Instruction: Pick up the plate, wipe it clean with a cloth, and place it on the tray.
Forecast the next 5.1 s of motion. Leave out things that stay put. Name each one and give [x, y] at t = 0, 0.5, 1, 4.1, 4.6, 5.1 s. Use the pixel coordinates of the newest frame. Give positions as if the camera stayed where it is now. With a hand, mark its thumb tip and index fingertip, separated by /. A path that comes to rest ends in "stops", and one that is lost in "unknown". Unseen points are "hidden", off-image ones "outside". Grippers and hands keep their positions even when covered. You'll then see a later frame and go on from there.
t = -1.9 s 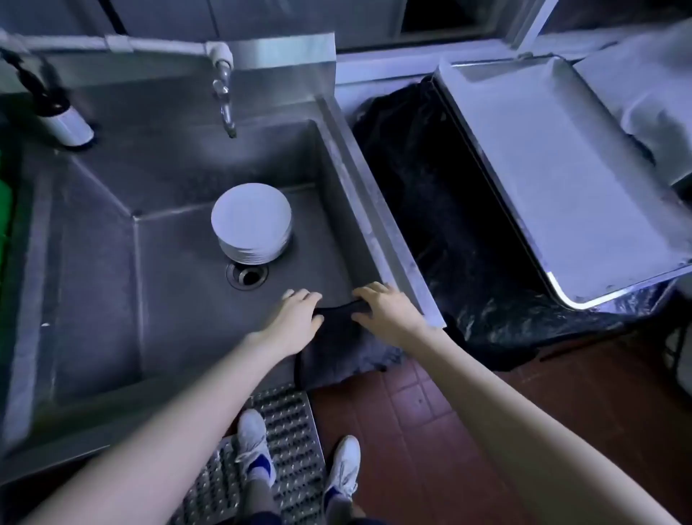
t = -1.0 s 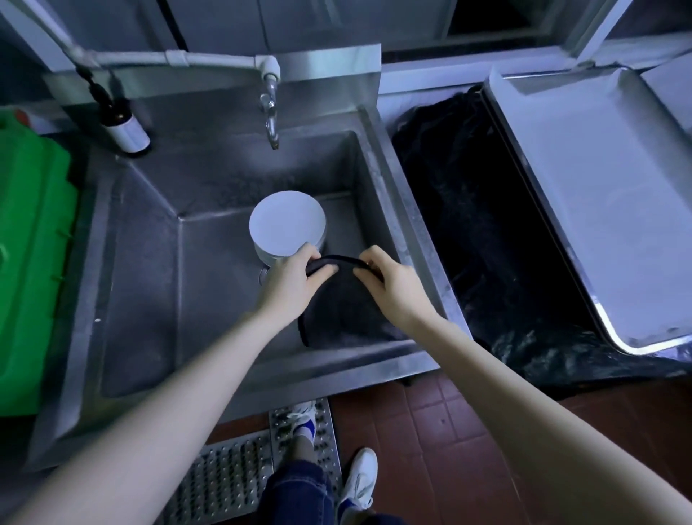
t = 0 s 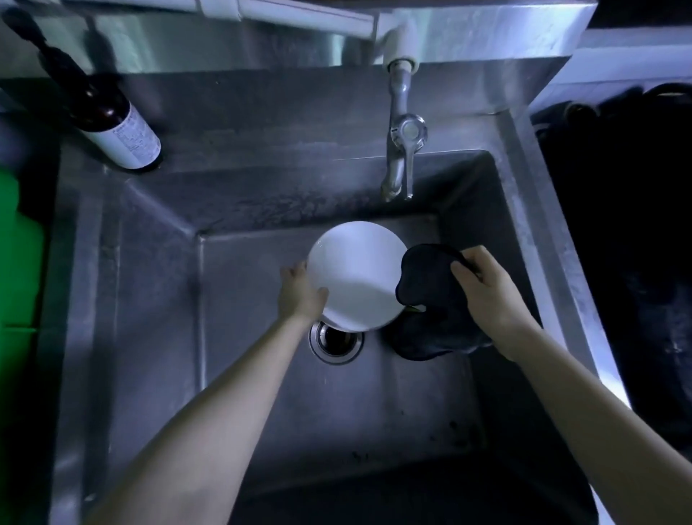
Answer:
grey and yellow cloth: [435, 303] [420, 305] [436, 319] outside [585, 495] [539, 461]
white round plate: [358, 275] [358, 278] [350, 294] hidden [474, 391] [543, 403]
left hand: [321, 290]/[306, 268] [318, 293]/[304, 282] [314, 305]/[303, 288] unknown
right hand: [455, 260]/[454, 269] [440, 254]/[438, 262] [458, 260]/[455, 268] unknown

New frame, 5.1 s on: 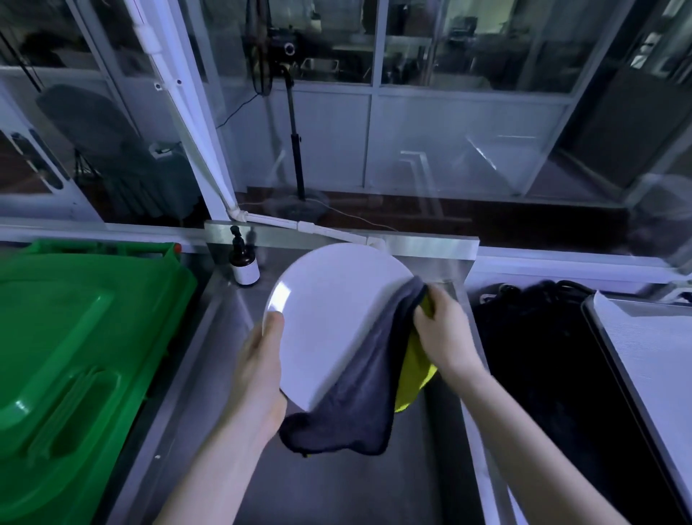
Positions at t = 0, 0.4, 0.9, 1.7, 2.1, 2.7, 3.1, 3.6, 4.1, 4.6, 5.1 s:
grey and yellow cloth: [370, 384] [415, 372] [423, 333] [408, 353] [389, 377] [389, 372] [414, 364] [390, 363] [369, 382] [412, 348] [388, 379]
white round plate: [344, 325] [350, 324] [355, 330] [341, 341] [332, 304] [347, 313] [346, 354] [333, 331] [345, 312] [337, 323] [321, 348]
left hand: [278, 308]/[299, 308] [274, 286]/[289, 278] [300, 271]/[319, 278] [317, 290]/[320, 287] [279, 282]/[283, 267] [302, 296]/[297, 278] [344, 298]/[305, 314] [314, 278]/[312, 277] [296, 291]/[297, 278] [292, 280]/[276, 300] [319, 288]/[300, 299]
right hand: [416, 307]/[410, 301] [408, 268]/[406, 265] [398, 253]/[400, 255] [378, 268]/[372, 264] [409, 300]/[395, 288] [419, 279]/[407, 275] [372, 277]/[368, 279] [404, 276]/[404, 286] [417, 285]/[407, 293] [412, 284]/[405, 294] [383, 281]/[382, 292]

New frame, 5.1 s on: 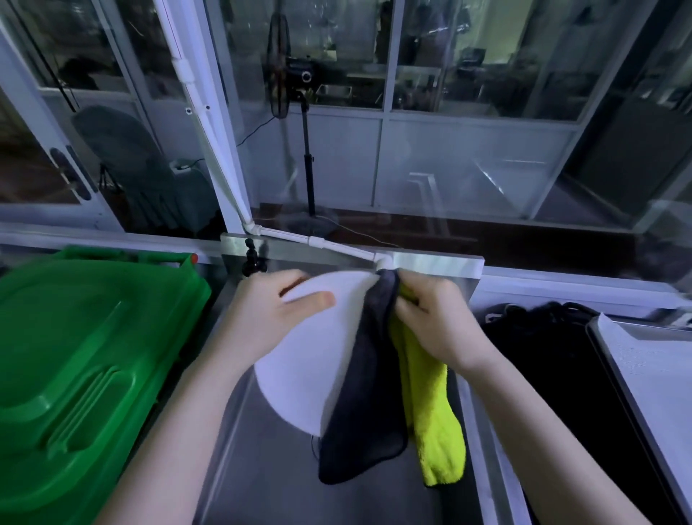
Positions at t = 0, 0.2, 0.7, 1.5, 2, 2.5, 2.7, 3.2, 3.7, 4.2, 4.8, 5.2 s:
grey and yellow cloth: [391, 384] [378, 387] [411, 383] [406, 371] [396, 362] [386, 397] [395, 382] [393, 395] [369, 413] [366, 357] [356, 364] [362, 343]
white round plate: [330, 352] [346, 321] [343, 354] [352, 340] [347, 321] [363, 325] [359, 331] [350, 323] [353, 339] [349, 319] [336, 309] [344, 306]
left hand: [330, 295]/[312, 305] [300, 305]/[303, 306] [329, 295]/[321, 301] [321, 298]/[282, 320] [329, 263]/[313, 284] [302, 303]/[310, 311] [302, 295]/[295, 309] [295, 292]/[296, 297] [304, 317]/[314, 307] [317, 320]/[302, 281] [302, 313]/[291, 267] [313, 309]/[300, 260]
right hand: [389, 292]/[388, 302] [421, 291]/[409, 297] [404, 294]/[397, 301] [418, 289]/[415, 299] [416, 277]/[405, 276] [434, 303]/[424, 308] [426, 305]/[418, 305] [417, 336]/[410, 335] [349, 395]/[335, 370] [344, 320]/[335, 274] [375, 296]/[370, 249] [320, 306]/[302, 267]

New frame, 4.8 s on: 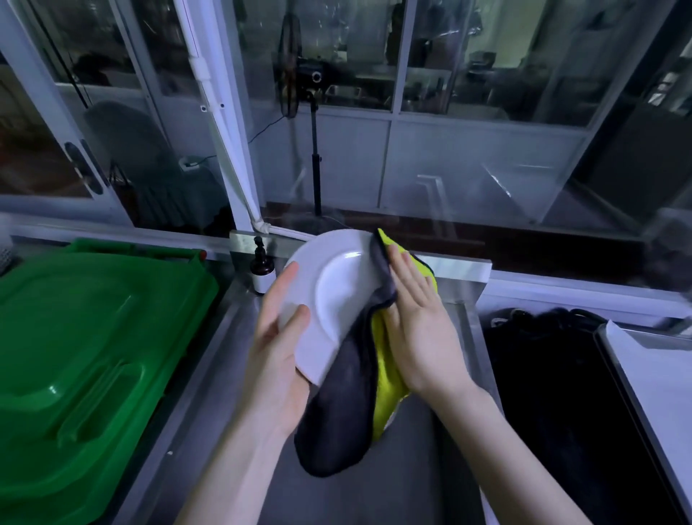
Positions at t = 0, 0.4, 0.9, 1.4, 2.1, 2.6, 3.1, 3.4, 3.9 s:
grey and yellow cloth: [365, 363] [373, 342] [354, 371] [370, 388] [361, 376] [367, 365] [353, 425] [371, 371] [421, 448]
white round plate: [348, 307] [356, 305] [342, 310] [336, 309] [344, 311] [342, 315] [316, 315] [312, 316] [412, 323]
left hand: [314, 310]/[305, 265] [325, 307]/[313, 258] [304, 305]/[300, 267] [289, 303]/[286, 263] [288, 299]/[280, 263] [293, 303]/[289, 270] [269, 295]/[267, 269] [269, 293]/[277, 268] [365, 279]/[367, 285]
right hand: [386, 296]/[382, 250] [333, 304]/[314, 265] [361, 353]/[344, 300] [404, 316]/[405, 271] [355, 400]/[336, 351] [339, 363]/[313, 320] [392, 357]/[371, 327] [327, 369]/[350, 333] [476, 352]/[471, 337]

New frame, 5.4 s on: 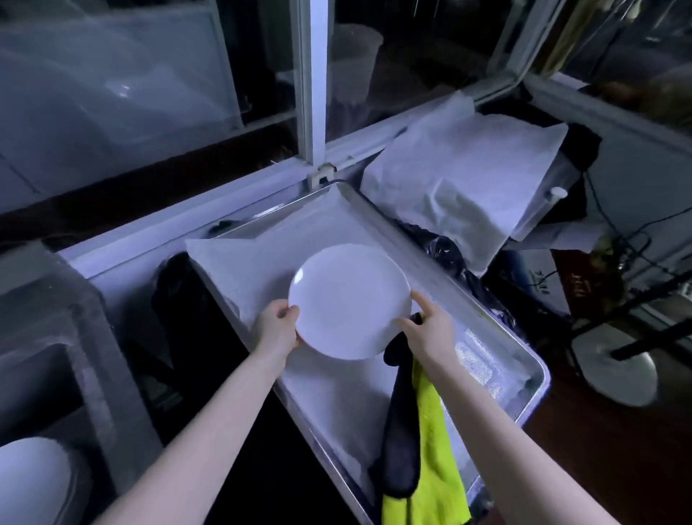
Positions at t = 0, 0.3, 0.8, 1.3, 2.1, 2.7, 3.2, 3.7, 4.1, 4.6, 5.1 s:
grey and yellow cloth: [418, 438] [414, 423] [410, 436] outside outside outside outside outside outside outside outside
white round plate: [28, 484] [28, 484] [28, 484] [28, 484] [28, 484] [28, 484] [32, 498] [33, 502] outside outside outside
left hand: [292, 310]/[299, 308] [299, 306]/[302, 311] [308, 313]/[301, 308] outside outside outside outside outside outside outside outside
right hand: [401, 324]/[397, 291] [395, 313]/[397, 285] [386, 314]/[388, 299] [291, 393]/[280, 390] outside outside [44, 485]/[73, 457] [46, 487]/[63, 472] [8, 510]/[4, 510] outside outside

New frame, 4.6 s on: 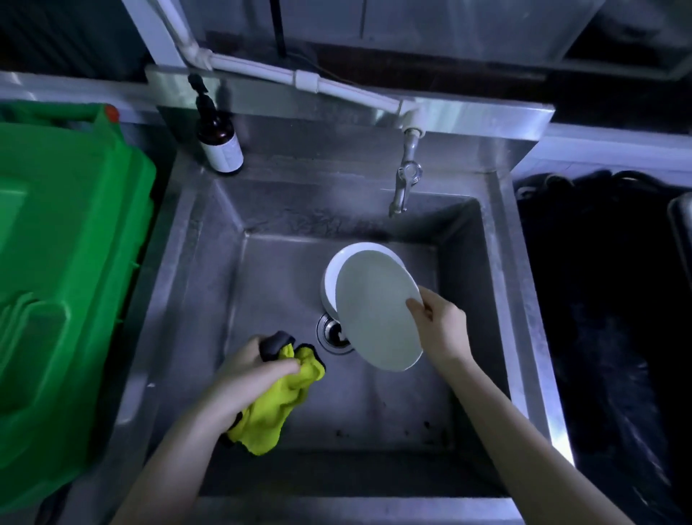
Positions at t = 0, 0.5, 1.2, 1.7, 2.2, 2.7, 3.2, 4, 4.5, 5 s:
grey and yellow cloth: [276, 395] [375, 354] [478, 326] [477, 336] [470, 320] [472, 300] [465, 266] [498, 307] [406, 303] [433, 311]
white round plate: [378, 310] [408, 288] [525, 257] [555, 251] [543, 253] [533, 260] [507, 289] [553, 260] [501, 319] [525, 317]
left hand: [300, 369]/[290, 361] [395, 336]/[416, 286] [543, 324]/[531, 224] [517, 324]/[543, 228] [519, 304]/[516, 232] [530, 277]/[539, 186] [555, 269]/[542, 171] [553, 344]/[554, 244] [522, 216]/[463, 180] [526, 237]/[461, 228]
right hand: [414, 302]/[409, 310] [474, 301]/[461, 317] [671, 225]/[616, 284] outside outside/[679, 293] outside/[639, 277] outside/[592, 293] outside/[684, 292] outside/[622, 302] [623, 206]/[620, 244]

